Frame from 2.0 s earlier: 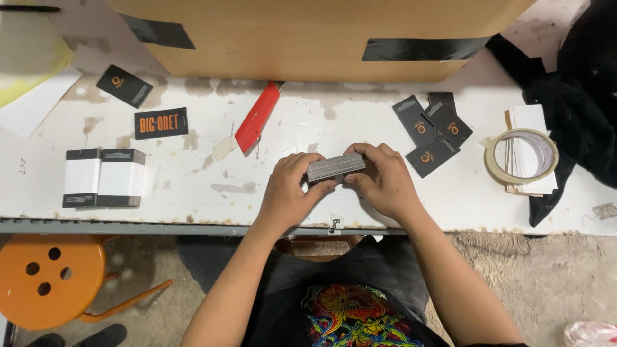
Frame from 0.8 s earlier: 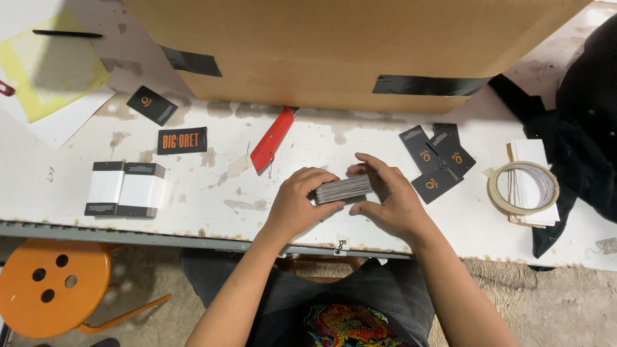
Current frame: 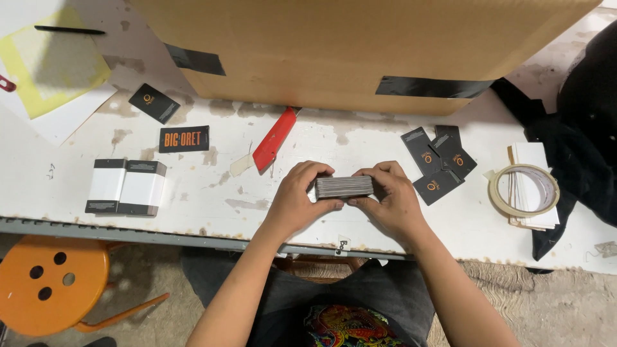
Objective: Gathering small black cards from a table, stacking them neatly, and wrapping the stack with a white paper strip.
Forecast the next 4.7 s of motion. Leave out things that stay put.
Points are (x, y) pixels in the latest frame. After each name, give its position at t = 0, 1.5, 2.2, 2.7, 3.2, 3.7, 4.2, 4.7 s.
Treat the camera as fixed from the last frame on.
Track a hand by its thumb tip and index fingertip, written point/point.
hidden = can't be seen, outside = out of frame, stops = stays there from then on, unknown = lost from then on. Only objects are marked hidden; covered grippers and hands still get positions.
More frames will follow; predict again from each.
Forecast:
white paper strip: hidden (527, 183) (384, 188) (344, 192) (343, 204) (345, 203) (344, 209) (344, 197)
left hand: (343, 205)/(333, 174) (339, 200)/(341, 191) (347, 203)/(338, 170) (338, 197)/(346, 157) (339, 199)/(342, 174) (336, 197)/(342, 167) (335, 197)/(341, 184) (340, 202)/(337, 179)
right hand: (351, 202)/(356, 179) (535, 200)/(546, 202) (388, 217)/(407, 191) (355, 219)/(364, 196) (353, 209)/(359, 196) (357, 220)/(360, 203) (352, 227)/(358, 210) (351, 219)/(371, 210)

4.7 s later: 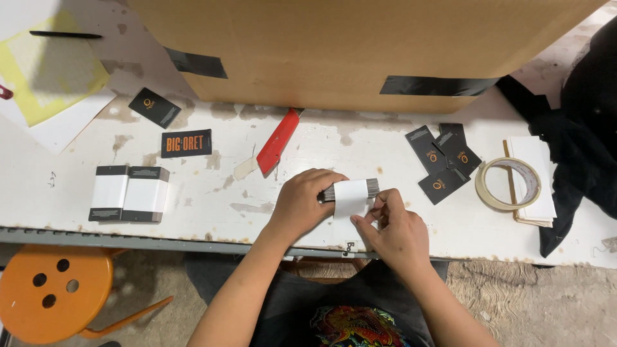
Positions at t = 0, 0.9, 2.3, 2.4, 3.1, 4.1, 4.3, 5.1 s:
stack of black cards: (350, 191) (349, 193) (343, 182) (342, 192) (349, 272) (353, 324) (358, 326) (351, 191)
white paper strip: (351, 199) (350, 196) (344, 191) (343, 198) (354, 256) (350, 303) (352, 301) (352, 190)
left hand: (348, 203)/(344, 180) (343, 205)/(343, 181) (347, 194)/(340, 183) (340, 199)/(341, 193) (336, 277)/(351, 251) (349, 290)/(367, 299) (341, 282)/(371, 299) (354, 221)/(341, 169)
right hand: (358, 220)/(378, 211) (353, 200)/(350, 185) (361, 198)/(368, 193) (361, 205)/(370, 200) (368, 259)/(384, 242) (370, 304)/(380, 285) (369, 344)/(337, 282) (355, 200)/(352, 178)

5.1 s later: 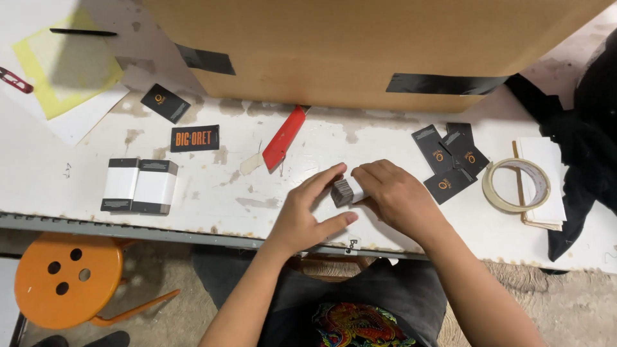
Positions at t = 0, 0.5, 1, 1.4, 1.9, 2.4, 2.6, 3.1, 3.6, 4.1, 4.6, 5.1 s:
stack of black cards: (354, 189) (348, 177) (358, 177) (361, 182) (357, 180) (359, 171) (354, 171) (352, 171) (354, 169) (356, 165) (351, 176) (347, 175)
white paper strip: (355, 188) (345, 178) (358, 177) (361, 183) (357, 179) (363, 169) (360, 169) (357, 170) (359, 167) (360, 163) (354, 174) (347, 173)
left hand: (355, 218)/(344, 166) (345, 184)/(343, 149) (350, 187)/(356, 160) (351, 187)/(357, 162) (351, 193)/(352, 165) (358, 202)/(350, 163) (354, 193)/(349, 164) (356, 193)/(350, 173) (354, 190)/(346, 169) (350, 198)/(352, 158) (360, 197)/(343, 172) (356, 196)/(347, 164)
right hand: (357, 199)/(355, 176) (348, 193)/(346, 165) (357, 198)/(354, 150) (363, 203)/(356, 156) (365, 184)/(359, 165) (372, 173)/(369, 155) (370, 175)/(369, 151) (370, 177)/(356, 160) (367, 180)/(362, 167) (368, 174)/(360, 161) (364, 182)/(355, 166) (356, 183)/(349, 170)

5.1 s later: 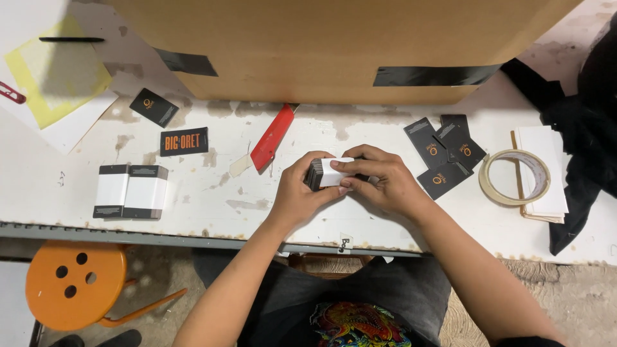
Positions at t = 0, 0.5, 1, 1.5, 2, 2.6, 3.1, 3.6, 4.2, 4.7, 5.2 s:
stack of black cards: (335, 173) (339, 175) (343, 177) (341, 178) (344, 176) (336, 174) (331, 188) (334, 190) (338, 189) stops
white paper strip: (335, 172) (341, 173) (342, 175) (341, 177) (342, 176) (334, 172) (334, 184) (336, 188) (341, 186) stops
left hand: (346, 194)/(335, 162) (351, 194)/(339, 166) (338, 193)/(339, 166) (335, 195)/(339, 166) (331, 194)/(338, 167) (337, 191)/(337, 157) (335, 199)/(337, 168) (330, 201)/(340, 186) (339, 204)/(340, 187) (337, 196)/(342, 185) (337, 196)/(342, 189)
right hand: (344, 182)/(335, 168) (349, 188)/(340, 177) (348, 189)/(340, 181) (349, 187)/(343, 167) (354, 195)/(356, 190) (350, 186)/(345, 182) (347, 193)/(350, 191) (346, 197)/(348, 199) (353, 190)/(354, 191) (354, 187)/(340, 175) (346, 190)/(340, 174)

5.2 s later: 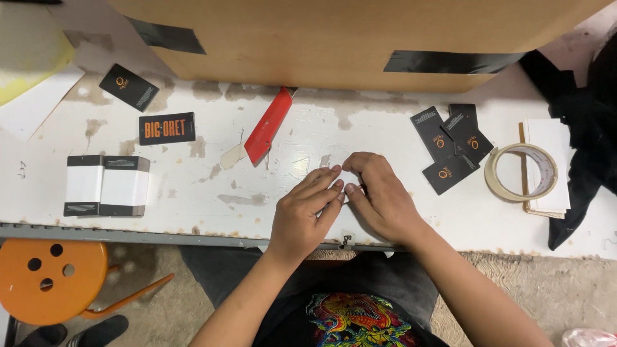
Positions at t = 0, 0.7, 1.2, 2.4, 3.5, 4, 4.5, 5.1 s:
roll of masking tape: (521, 173) (513, 175) (401, 284) (386, 299) (396, 278) stops
right hand: (351, 186)/(344, 168) (495, 188)/(500, 192) (415, 284)/(404, 293) (396, 305)/(391, 286) (399, 233)/(407, 236) (386, 227)/(404, 205) (410, 229)/(397, 224) (450, 210)/(430, 205)

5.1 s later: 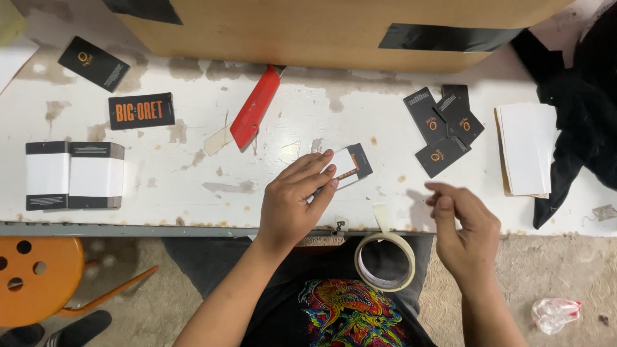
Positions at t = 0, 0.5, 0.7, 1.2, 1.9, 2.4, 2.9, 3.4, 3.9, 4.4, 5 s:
stack of black cards: (343, 168) (317, 186) (319, 184) (336, 171) (340, 169) stops
roll of masking tape: (385, 261) (385, 261) (385, 261) (385, 261) (385, 261) (385, 261) (385, 261) (385, 261) (385, 261) (385, 260) (369, 261)
red utility knife: (255, 107) (253, 112) (278, 136) (441, 189) (411, 215) (411, 215) (422, 215) (454, 168) (462, 173) stops
right hand: (449, 192)/(427, 188) (226, 99)/(251, 108) (268, 120)/(271, 108) (441, 200)/(442, 199) (402, 213)/(400, 211) (406, 213)/(403, 210) (416, 213)/(415, 211) (444, 171)/(439, 148) (380, 202)/(373, 206) (378, 201)/(374, 203) (377, 195)/(373, 200)

